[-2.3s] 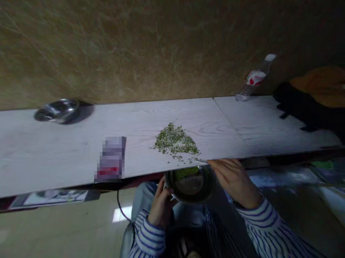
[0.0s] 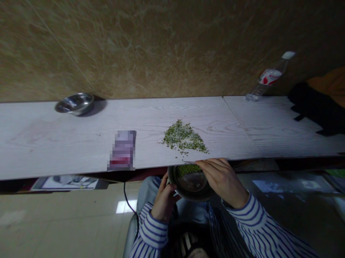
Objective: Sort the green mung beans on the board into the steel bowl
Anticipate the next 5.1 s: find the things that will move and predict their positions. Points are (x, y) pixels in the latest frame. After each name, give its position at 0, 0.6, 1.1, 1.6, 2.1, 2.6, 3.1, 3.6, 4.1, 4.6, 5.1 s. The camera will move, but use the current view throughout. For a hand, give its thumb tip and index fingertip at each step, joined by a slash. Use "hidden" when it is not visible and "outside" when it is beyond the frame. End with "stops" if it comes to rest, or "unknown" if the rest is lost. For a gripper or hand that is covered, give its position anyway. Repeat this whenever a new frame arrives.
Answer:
steel bowl with green beans: (191, 181) (186, 181) (181, 181) (183, 181) (183, 181) (183, 181) (181, 181) (180, 181) stops
small metal knife: (190, 162) (184, 157) (185, 160) (193, 151) (190, 151) (184, 151) (180, 150) (179, 155) (171, 159) (183, 158) (170, 149)
left hand: (176, 185)/(173, 171) (171, 185)/(167, 170) (166, 185)/(164, 171) (166, 184)/(164, 172) (167, 185)/(164, 172) (166, 184)/(164, 171) (165, 184)/(162, 170) (164, 185)/(162, 172) (162, 185)/(159, 171) stops
right hand: (204, 168)/(194, 164) (194, 163)/(185, 157) (197, 168)/(187, 162) (202, 155)/(195, 150) (197, 157)/(190, 153) (191, 155)/(185, 150) (190, 154)/(182, 150) (190, 159)/(181, 156) (182, 164)/(174, 160) (193, 163)/(187, 159) (177, 152)/(172, 148)

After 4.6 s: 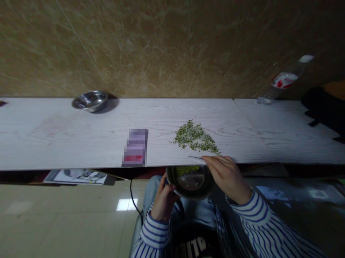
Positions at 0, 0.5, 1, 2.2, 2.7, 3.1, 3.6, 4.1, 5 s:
small metal knife: (196, 158) (183, 149) (187, 139) (189, 129) (174, 137) (180, 149) (182, 147) (190, 149) (194, 154)
pile of mung beans and rice: (194, 138) (194, 138) (192, 132) (190, 134) (191, 131) (190, 133) (192, 134) (192, 137) (194, 138)
right hand: (207, 163)/(200, 159) (191, 152)/(185, 147) (193, 141)/(189, 136) (195, 132)/(190, 128) (184, 141)/(176, 139) (191, 149)/(183, 148) (193, 151)/(185, 149) (203, 155)/(194, 152) (205, 162)/(197, 157)

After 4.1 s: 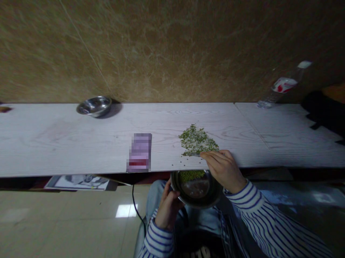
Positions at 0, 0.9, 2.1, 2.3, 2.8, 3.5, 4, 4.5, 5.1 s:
steel bowl with green beans: (196, 188) (199, 190) (197, 188) (196, 189) (195, 189) (190, 188) (185, 188) (190, 188) (189, 188)
small metal knife: (195, 154) (199, 159) (193, 162) (191, 161) (188, 163) (188, 164) (180, 171) (202, 160) (183, 154)
left hand: (179, 191)/(175, 176) (182, 192)/(177, 176) (180, 192)/(175, 177) (179, 192)/(175, 177) (179, 192)/(174, 176) (174, 192)/(171, 176) (169, 194)/(165, 178) (174, 191)/(169, 179) (174, 189)/(168, 178)
right hand: (208, 160)/(199, 156) (210, 167)/(202, 162) (204, 169)/(196, 162) (203, 169)/(194, 162) (201, 170)/(191, 163) (200, 170)/(190, 165) (193, 174)/(183, 173) (212, 167)/(206, 159) (188, 157)/(184, 150)

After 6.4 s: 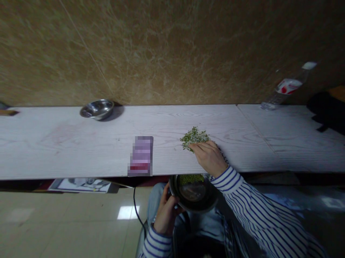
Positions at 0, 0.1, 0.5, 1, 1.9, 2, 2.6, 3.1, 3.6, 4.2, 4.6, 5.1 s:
small metal knife: (187, 145) (186, 149) (190, 155) (197, 160) (202, 167) (203, 166) (197, 168) (193, 164) (192, 169) (191, 169) (190, 161) (188, 161)
right hand: (195, 150)/(188, 147) (196, 152)/(189, 151) (203, 157)/(194, 155) (209, 166)/(200, 163) (214, 176)/(205, 170) (215, 175)/(206, 169) (209, 177)/(201, 170) (203, 171)/(196, 165) (203, 175)/(196, 169) (203, 179)/(194, 171) (199, 167)/(193, 161) (196, 164)/(190, 159)

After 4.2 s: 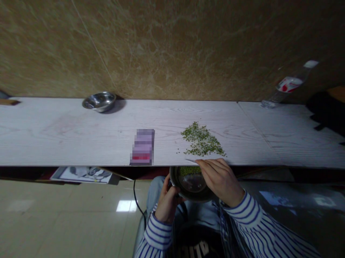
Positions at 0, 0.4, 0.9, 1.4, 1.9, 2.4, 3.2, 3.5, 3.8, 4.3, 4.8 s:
steel bowl with green beans: (194, 183) (192, 183) (190, 183) (187, 183) (183, 183) (193, 184) (204, 185) (207, 187) (210, 189) (212, 187) (212, 187)
small metal knife: (191, 161) (191, 153) (189, 153) (183, 148) (181, 167) (212, 158) (235, 147) (232, 151) (212, 157) (204, 140) (210, 153)
left hand: (179, 187)/(174, 173) (178, 187)/(172, 172) (176, 186)/(171, 172) (172, 186)/(168, 172) (167, 188)/(162, 173) (179, 186)/(173, 174) (189, 187)/(181, 174) (193, 191)/(184, 178) (196, 192)/(187, 178) (200, 191)/(190, 178) (198, 188)/(189, 175)
right hand: (202, 169)/(194, 162) (199, 159)/(194, 153) (196, 156)/(190, 151) (191, 152)/(185, 147) (194, 172)/(185, 169) (221, 163)/(215, 157) (245, 155)/(240, 148) (241, 156)/(235, 151) (221, 157)/(214, 155) (212, 141)/(206, 139) (221, 156)/(214, 154)

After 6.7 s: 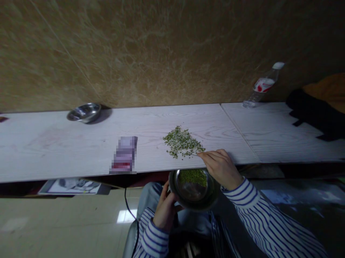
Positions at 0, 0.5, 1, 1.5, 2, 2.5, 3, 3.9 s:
small metal knife: (194, 154) (196, 156) (203, 159) (214, 156) (214, 158) (212, 163) (202, 163) (194, 159)
right hand: (204, 159)/(197, 156) (207, 161)/(200, 157) (213, 164)/(207, 160) (226, 161)/(219, 156) (226, 165)/(219, 160) (223, 170)/(216, 165) (211, 172)/(203, 165) (203, 167)/(196, 161)

